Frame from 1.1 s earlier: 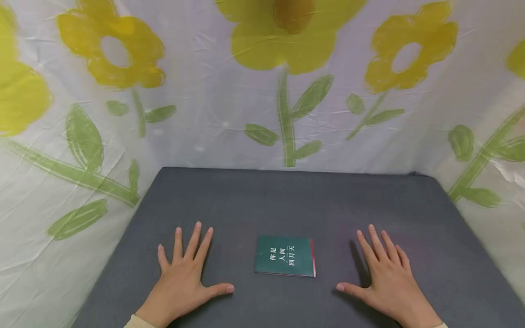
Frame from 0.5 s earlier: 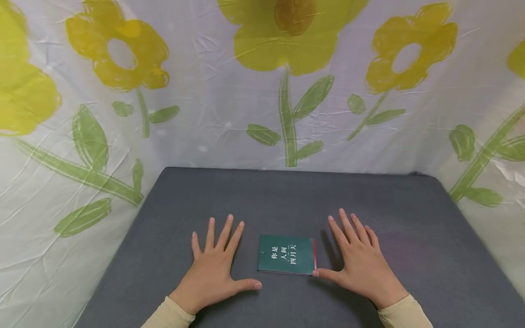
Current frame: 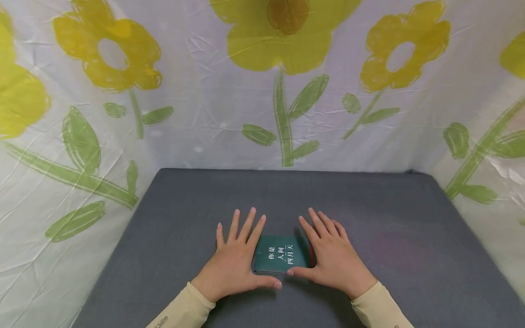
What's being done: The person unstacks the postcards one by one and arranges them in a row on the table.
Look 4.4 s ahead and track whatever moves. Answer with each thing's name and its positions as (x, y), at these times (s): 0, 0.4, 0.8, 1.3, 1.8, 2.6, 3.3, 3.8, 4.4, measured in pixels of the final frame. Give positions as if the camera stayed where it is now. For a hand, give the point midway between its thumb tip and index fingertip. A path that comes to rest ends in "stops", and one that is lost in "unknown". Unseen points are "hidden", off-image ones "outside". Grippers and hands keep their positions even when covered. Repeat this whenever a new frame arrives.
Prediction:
green postcard with large white characters: (281, 254) (281, 254) (281, 254) (281, 254) (282, 257) (251, 239) (194, 217) (187, 214) (188, 214)
left hand: (267, 247) (273, 251) (274, 253) (276, 250) (276, 254) (247, 235) (194, 215) (188, 213) (206, 217)
right hand: (290, 243) (281, 249) (283, 252) (285, 254) (286, 258) (257, 241) (204, 219) (198, 217) (229, 221)

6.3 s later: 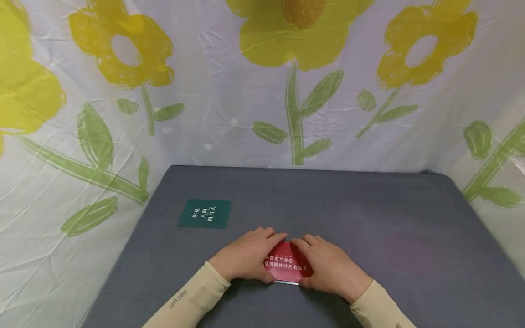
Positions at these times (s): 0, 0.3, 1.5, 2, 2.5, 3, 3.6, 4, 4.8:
red postcard: (288, 261) (285, 257) (249, 217) (248, 215) (255, 212) stops
green postcard with three lines of text: hidden hidden (290, 262) (290, 262) (290, 262) (290, 262) (289, 262) (290, 261) (300, 242)
left hand: (276, 257) (273, 254) (240, 215) (240, 213) (247, 216) (278, 257) (274, 262) (274, 261) (285, 239)
right hand: (291, 261) (289, 257) (256, 216) (255, 215) (269, 214) (288, 256) (290, 265) (292, 263) (303, 243)

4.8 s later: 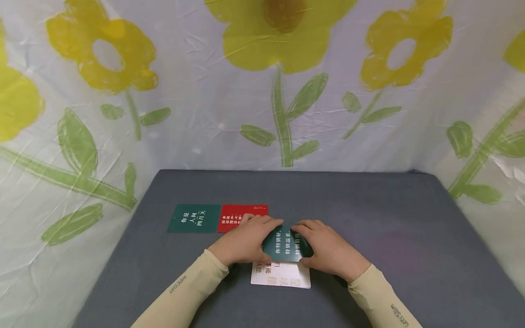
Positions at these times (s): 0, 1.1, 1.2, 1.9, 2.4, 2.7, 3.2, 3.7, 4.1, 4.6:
green postcard with three lines of text: (289, 244) (292, 218) stops
pale pink postcard with red text: (281, 271) (281, 271) (281, 271) (281, 271) (281, 271) (278, 267) (278, 264) (281, 262) (306, 244) (342, 223)
left hand: (274, 241) (276, 217) (276, 217) (261, 246) (263, 261) (264, 263) (265, 262) (267, 259) (292, 242) (326, 220)
right hand: (292, 244) (293, 220) (294, 220) (279, 234) (282, 263) (282, 264) (284, 263) (286, 260) (311, 244) (346, 223)

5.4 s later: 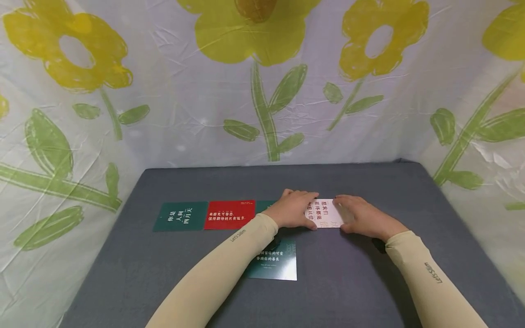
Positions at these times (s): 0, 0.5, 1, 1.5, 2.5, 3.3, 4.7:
left hand: (313, 210) (306, 212) (256, 247) (249, 257) (250, 257) (252, 258) (255, 256)
right hand: (332, 213) (325, 210) (272, 256) (269, 262) (271, 258) stops

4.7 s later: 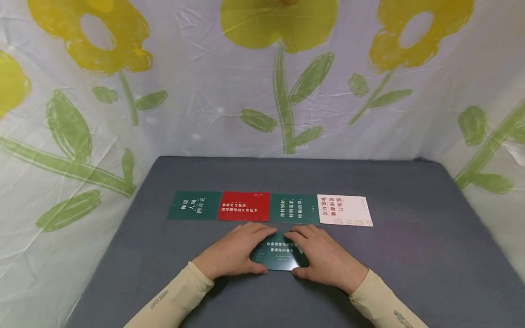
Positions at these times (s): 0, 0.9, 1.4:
green postcard with two lines of text: (281, 250) (362, 217) (395, 209)
left hand: (268, 250) (347, 216) (382, 207)
right hand: (284, 252) (361, 219) (394, 209)

